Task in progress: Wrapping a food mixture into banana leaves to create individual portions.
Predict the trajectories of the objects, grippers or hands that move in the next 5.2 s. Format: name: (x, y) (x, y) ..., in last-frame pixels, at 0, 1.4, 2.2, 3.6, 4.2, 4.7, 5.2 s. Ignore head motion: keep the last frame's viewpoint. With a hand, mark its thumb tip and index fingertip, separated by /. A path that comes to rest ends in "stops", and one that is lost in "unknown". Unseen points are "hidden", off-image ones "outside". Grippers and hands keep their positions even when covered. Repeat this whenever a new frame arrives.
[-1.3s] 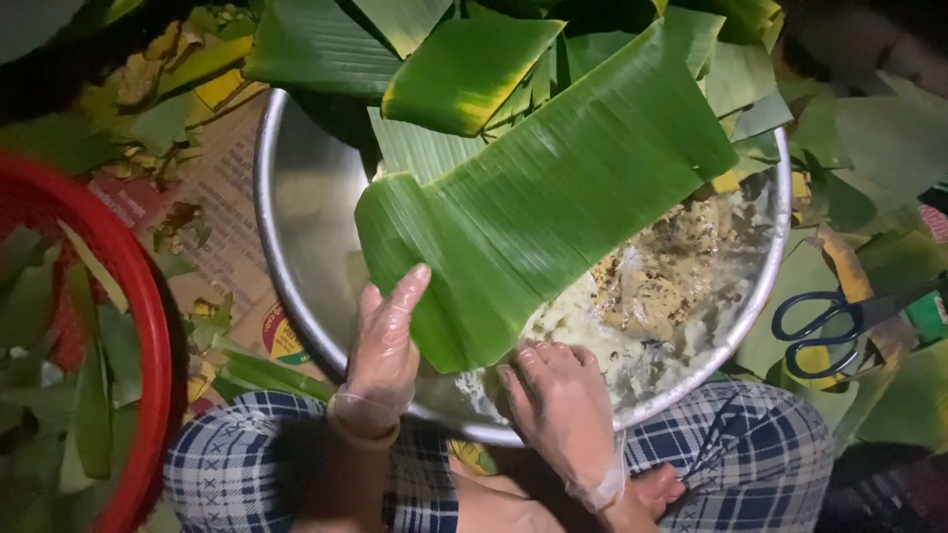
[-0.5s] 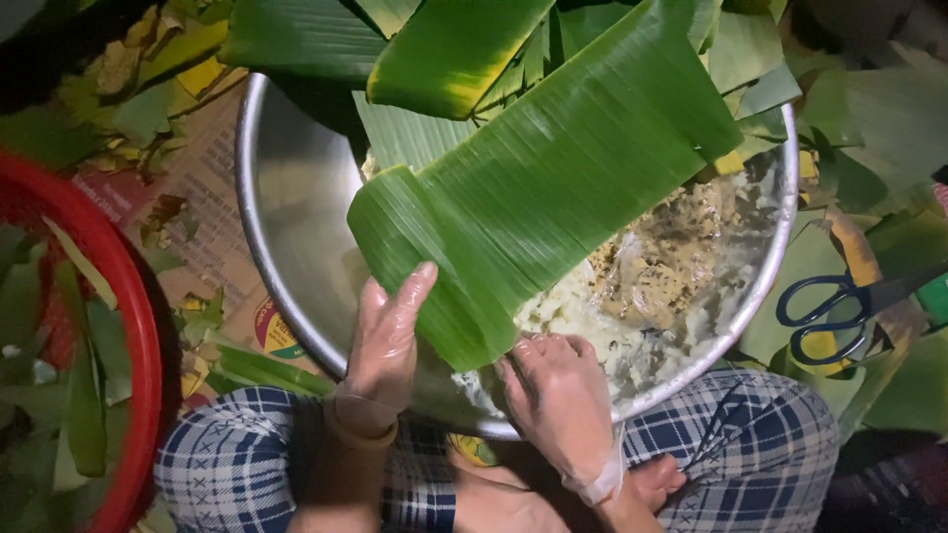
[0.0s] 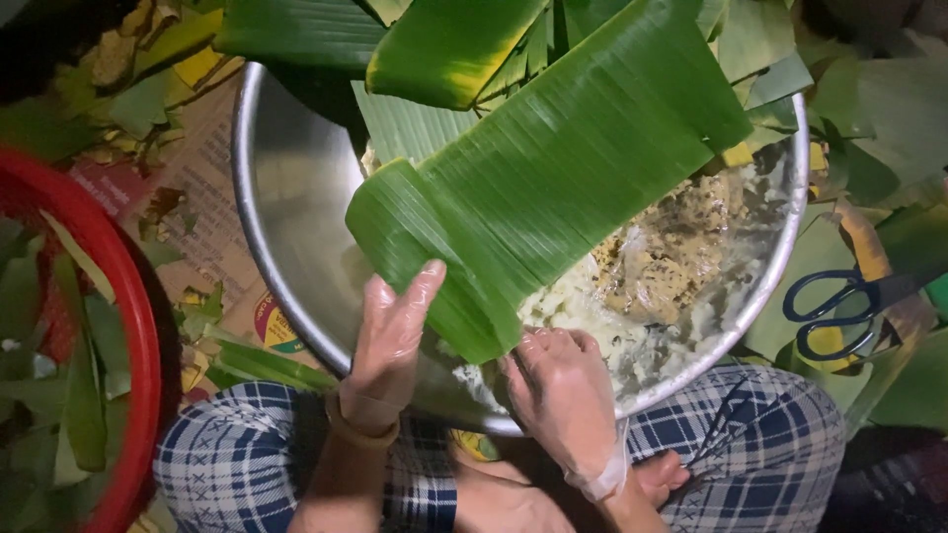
large banana leaf: (548, 175) (553, 168) (552, 169) (557, 167) (547, 171) (541, 169) (500, 254)
left hand: (431, 295)/(433, 278) (450, 294)/(435, 309) (454, 295)/(438, 289) (478, 305)/(444, 341) (426, 301)/(434, 268) (417, 286)/(431, 297) (317, 328)/(353, 308)
right hand: (503, 361)/(508, 329) (507, 364)/(513, 347) (508, 363)/(509, 343) (502, 361)/(521, 367) (504, 358)/(513, 304) (524, 364)/(519, 316) (556, 283)/(567, 219)

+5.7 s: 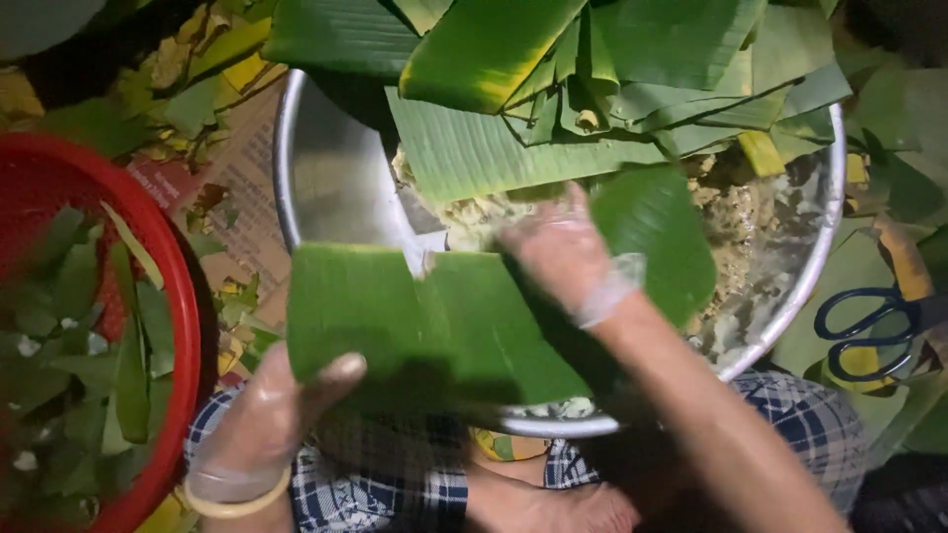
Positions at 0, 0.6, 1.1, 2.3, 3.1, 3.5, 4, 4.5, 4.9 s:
large banana leaf: (511, 311) (620, 287) (620, 299) (686, 281) (557, 257) (633, 288) (625, 156) (555, 245) (555, 245)
small banana leaf piece: hidden hidden hidden (472, 333) (379, 161) stops
rectangular banana leaf piece: hidden hidden hidden hidden hidden (417, 306) (459, 99) stops
left hand: (360, 368)/(382, 325) (459, 282)/(471, 253) (507, 252)/(497, 233) (503, 323)/(501, 223) (468, 227)/(462, 208) (358, 330)/(353, 232) (402, 188)/(367, 139) (423, 273)/(424, 236) (433, 271)/(431, 233)
right hand: (542, 251)/(504, 238) (541, 233)/(535, 136) (551, 235)/(547, 229) (600, 216)/(601, 203) (602, 217)/(595, 198) (648, 192)/(654, 180) (780, 91)/(860, 9) (495, 332)/(509, 318) (636, 209)/(649, 178)

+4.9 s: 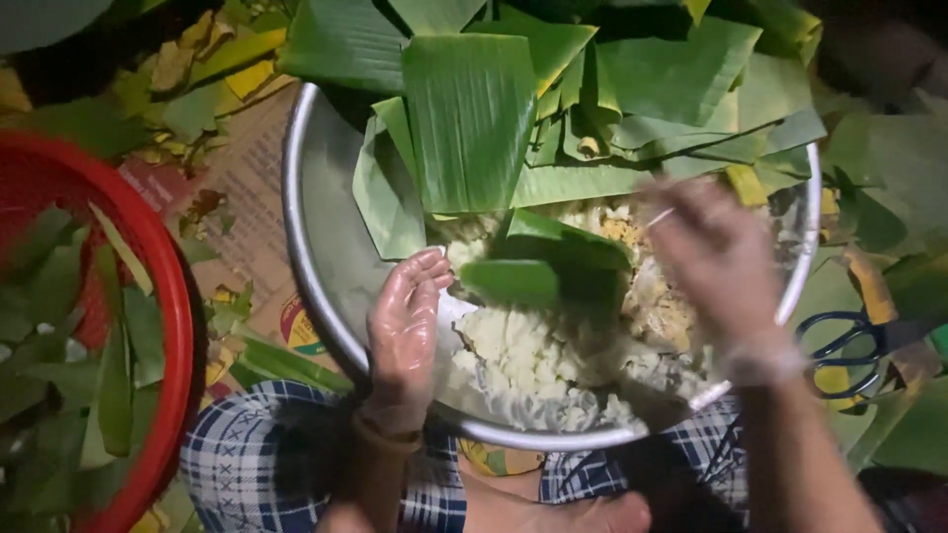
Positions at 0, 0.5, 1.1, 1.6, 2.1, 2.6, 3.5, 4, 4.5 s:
large banana leaf: (548, 266) (622, 237) (657, 102) stops
lump of pale dough: hidden hidden hidden hidden hidden hidden (485, 318) (509, 327) (509, 334)
left hand: (436, 285)/(435, 249) (433, 288)/(438, 256) (422, 267)/(423, 241) (420, 276)/(425, 249) (426, 275)/(431, 247) (454, 289)/(459, 258) (458, 296)/(487, 277) (501, 299)/(522, 274) (514, 311)/(515, 274)
right hand: (628, 230)/(639, 203) (681, 277)/(656, 224) (460, 317)/(449, 302) (462, 268)/(451, 258) (510, 394)/(506, 382) (522, 394)/(519, 392) (483, 348)/(491, 286) (516, 338)/(501, 299) (521, 359)/(519, 325)

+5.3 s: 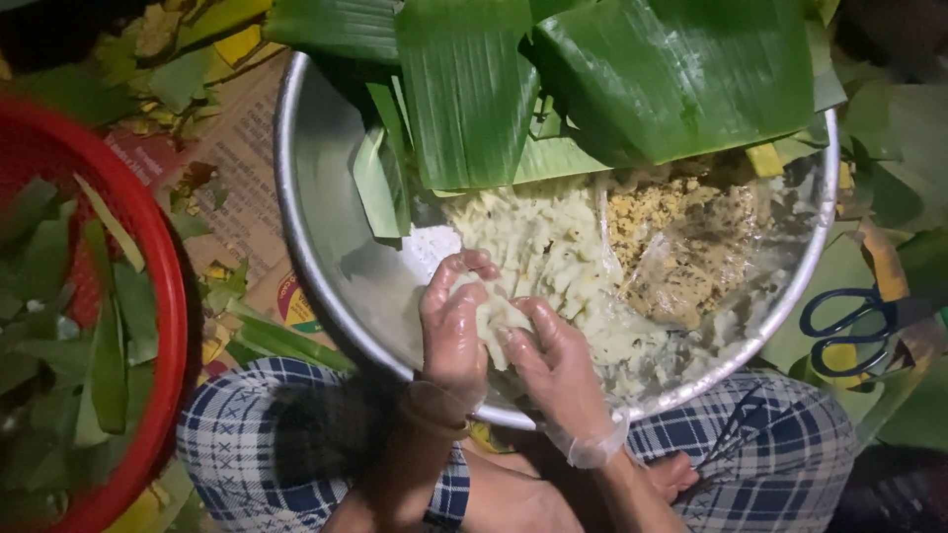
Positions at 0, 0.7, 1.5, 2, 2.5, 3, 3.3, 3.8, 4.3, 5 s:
left hand: (475, 302)/(487, 266) (486, 296)/(509, 274) (485, 283)/(500, 260) (484, 289)/(507, 269) (485, 285)/(495, 260) (483, 285)/(497, 258) (483, 285)/(493, 258) (485, 287)/(497, 260) (485, 287)/(495, 259) (480, 283)/(488, 257)

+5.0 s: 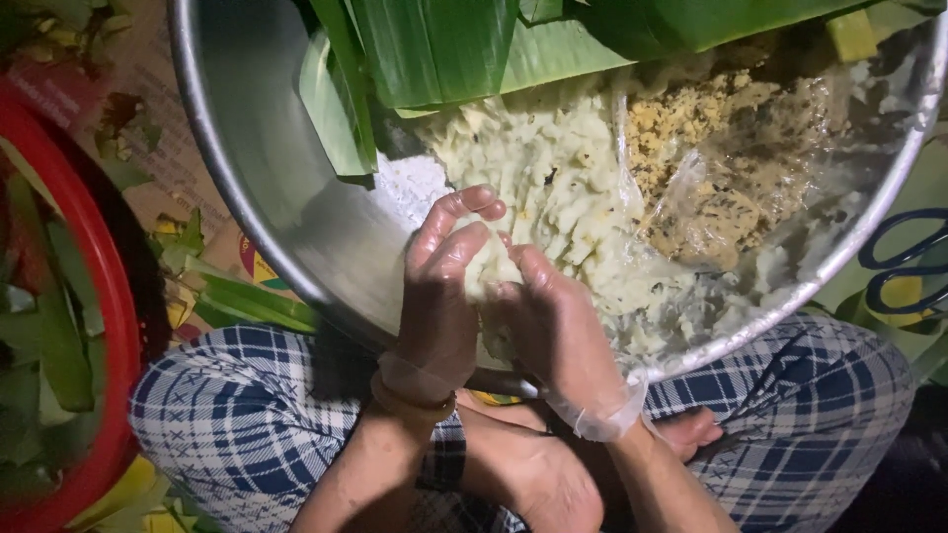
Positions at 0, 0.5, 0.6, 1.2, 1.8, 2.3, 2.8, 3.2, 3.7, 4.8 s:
lump of pale dough: (487, 264) (489, 264) (495, 260) (491, 260) (497, 256) (485, 240) (449, 226) (457, 226) hidden (463, 249)
left hand: (473, 229)/(484, 195) (474, 233)/(484, 199) (485, 236)/(493, 197) (476, 243)/(489, 187) (477, 226)/(491, 167) (472, 228)/(490, 182) (448, 206)/(450, 167) (449, 204)/(452, 171) (434, 196)/(462, 176) (496, 240)/(479, 167)
right hand: (507, 296)/(486, 271) (530, 257)/(500, 295) (504, 283)/(497, 253) (477, 295)/(493, 198) (503, 277)/(523, 203) (493, 270)/(496, 223) (656, 196)/(586, 223) (643, 168)/(633, 149) (458, 258)/(458, 218) (423, 303)/(467, 183)

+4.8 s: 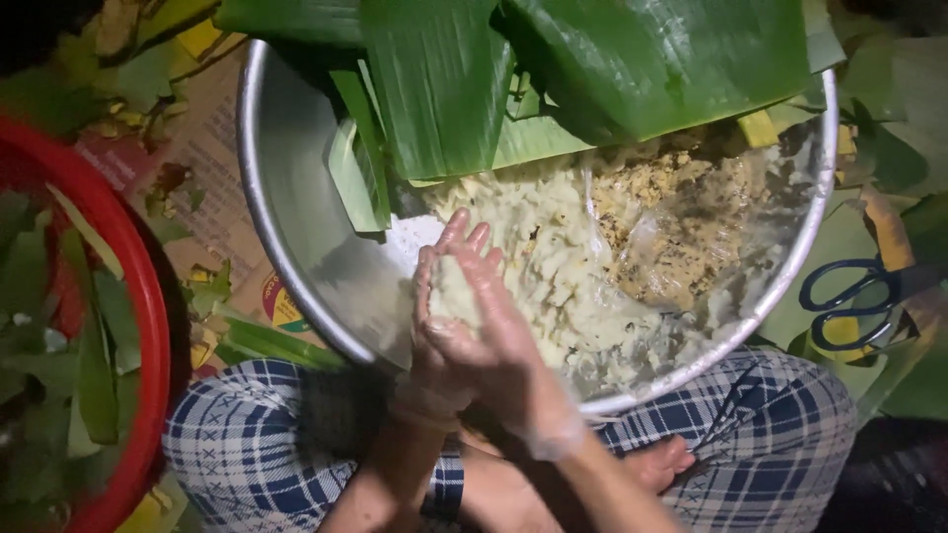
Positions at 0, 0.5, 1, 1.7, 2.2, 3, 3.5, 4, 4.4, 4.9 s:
small banana leaf piece: (360, 160) (360, 160) (360, 160) (360, 160) (354, 140) (453, 257) (457, 242) (429, 251) (421, 251) (456, 241)
lump of pale dough: (453, 293) (470, 272) (464, 281) (518, 329) (514, 324) (531, 309) (473, 296) (449, 274) (444, 284) (470, 261)
left hand: (481, 284)/(465, 227) (416, 248)/(464, 221) (475, 272)/(456, 238) (513, 304)/(527, 269) (375, 183)/(334, 141) (467, 332)/(480, 326) (460, 343)/(475, 311) (412, 266)/(432, 253) (407, 264)/(426, 233) (399, 242)/(444, 210)
right hand: (421, 340)/(455, 239) (479, 330)/(478, 283) (469, 323)/(473, 316) (520, 319)/(507, 300) (492, 332)/(493, 303) (555, 299)/(550, 259) (477, 322)/(466, 269) (444, 334)/(430, 271) (481, 354)/(467, 267) (472, 302)/(469, 242)

